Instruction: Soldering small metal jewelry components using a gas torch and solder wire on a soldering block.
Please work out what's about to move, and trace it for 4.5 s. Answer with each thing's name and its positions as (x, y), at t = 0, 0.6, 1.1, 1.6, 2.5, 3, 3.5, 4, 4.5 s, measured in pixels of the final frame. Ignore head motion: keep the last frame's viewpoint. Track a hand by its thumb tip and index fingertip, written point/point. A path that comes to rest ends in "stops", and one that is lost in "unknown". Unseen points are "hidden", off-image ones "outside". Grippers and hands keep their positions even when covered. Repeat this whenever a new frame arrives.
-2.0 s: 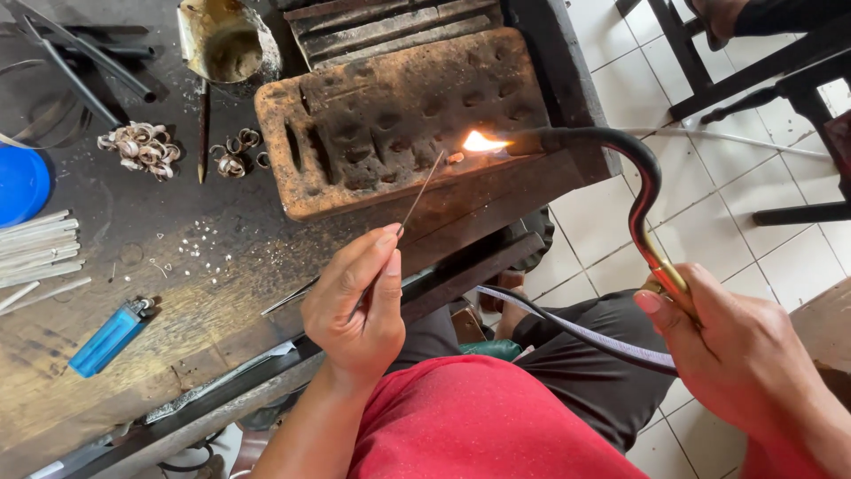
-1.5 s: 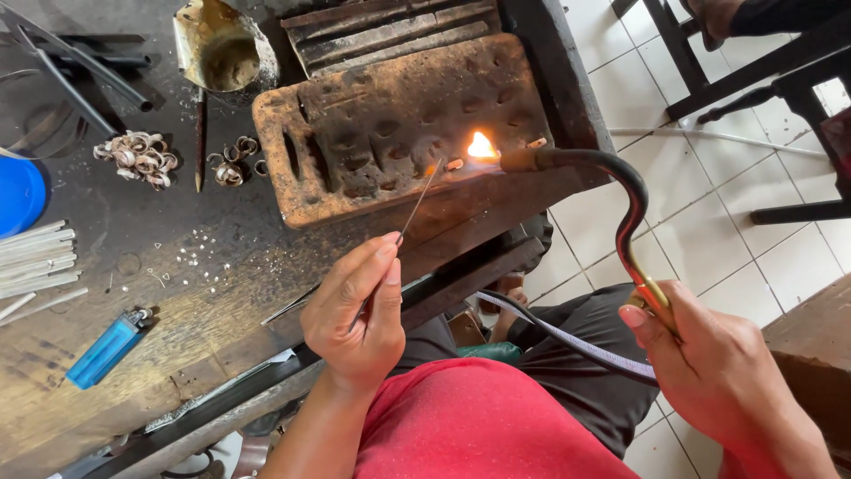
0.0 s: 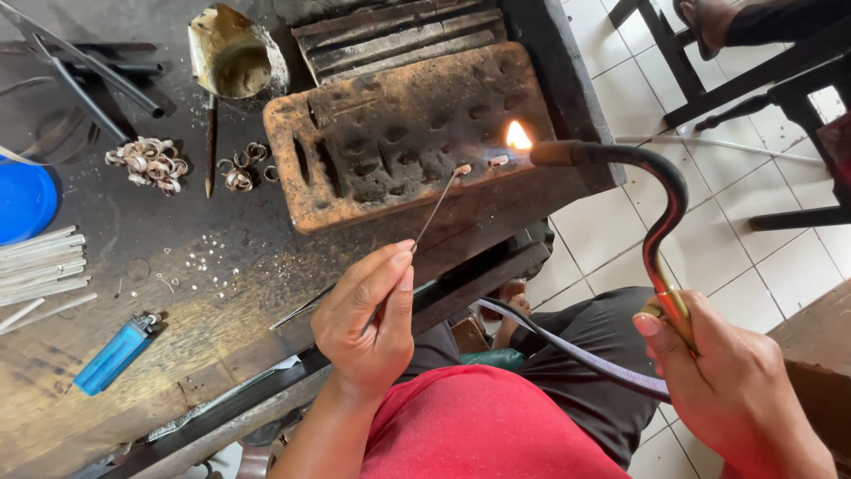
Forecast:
gas torch with curved neck: (675, 205) (662, 211) (646, 218) (649, 216) (655, 230) (667, 231) (687, 240) (681, 234) (669, 228)
right hand: (651, 325)/(660, 341) (643, 327)/(650, 342) (635, 327)/(643, 345) (632, 327)/(643, 345) (639, 338)/(655, 358) (633, 343)/(638, 352) (632, 351)/(631, 348) (632, 346)/(628, 350) (630, 347)/(633, 358)

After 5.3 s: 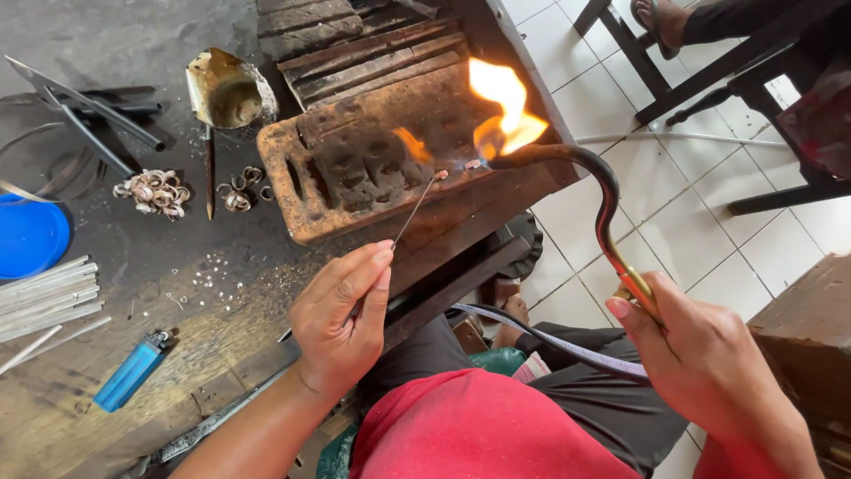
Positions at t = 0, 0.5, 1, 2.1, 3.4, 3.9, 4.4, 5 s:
gas torch with curved neck: (609, 200) (624, 196) (619, 201) (633, 208) (637, 207) (651, 204) (637, 205) (630, 212)
right hand: (620, 310)/(647, 325) (627, 306)/(639, 315) (623, 311)/(635, 315) (623, 316)/(631, 320) (618, 313)/(627, 321) (625, 313)/(629, 316) (618, 313)/(625, 320) (611, 315)/(621, 324)

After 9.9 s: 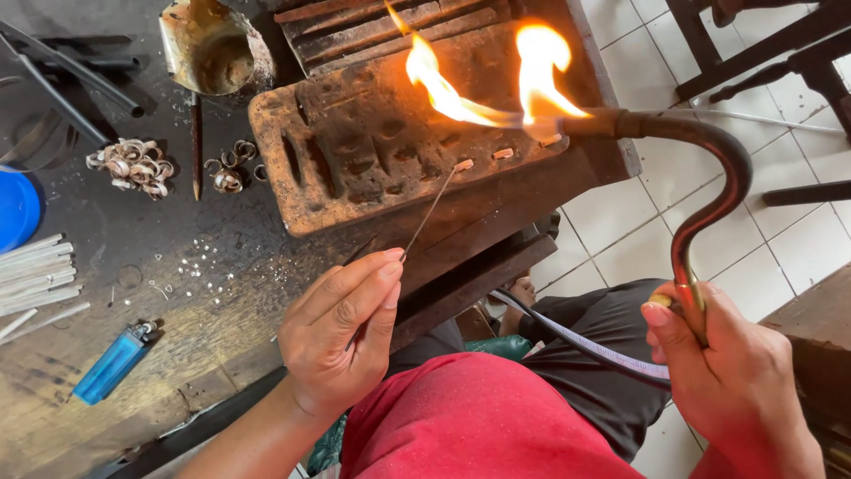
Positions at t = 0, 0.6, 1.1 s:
gas torch with curved neck: (735, 184) (694, 137) (683, 151)
thin solder wire: (428, 213) (437, 234) (447, 222)
left hand: (393, 290)/(399, 272) (422, 307)/(423, 293) (430, 297)/(430, 280)
right hand: (661, 310)/(660, 323) (652, 281)/(651, 291) (643, 284)/(642, 293)

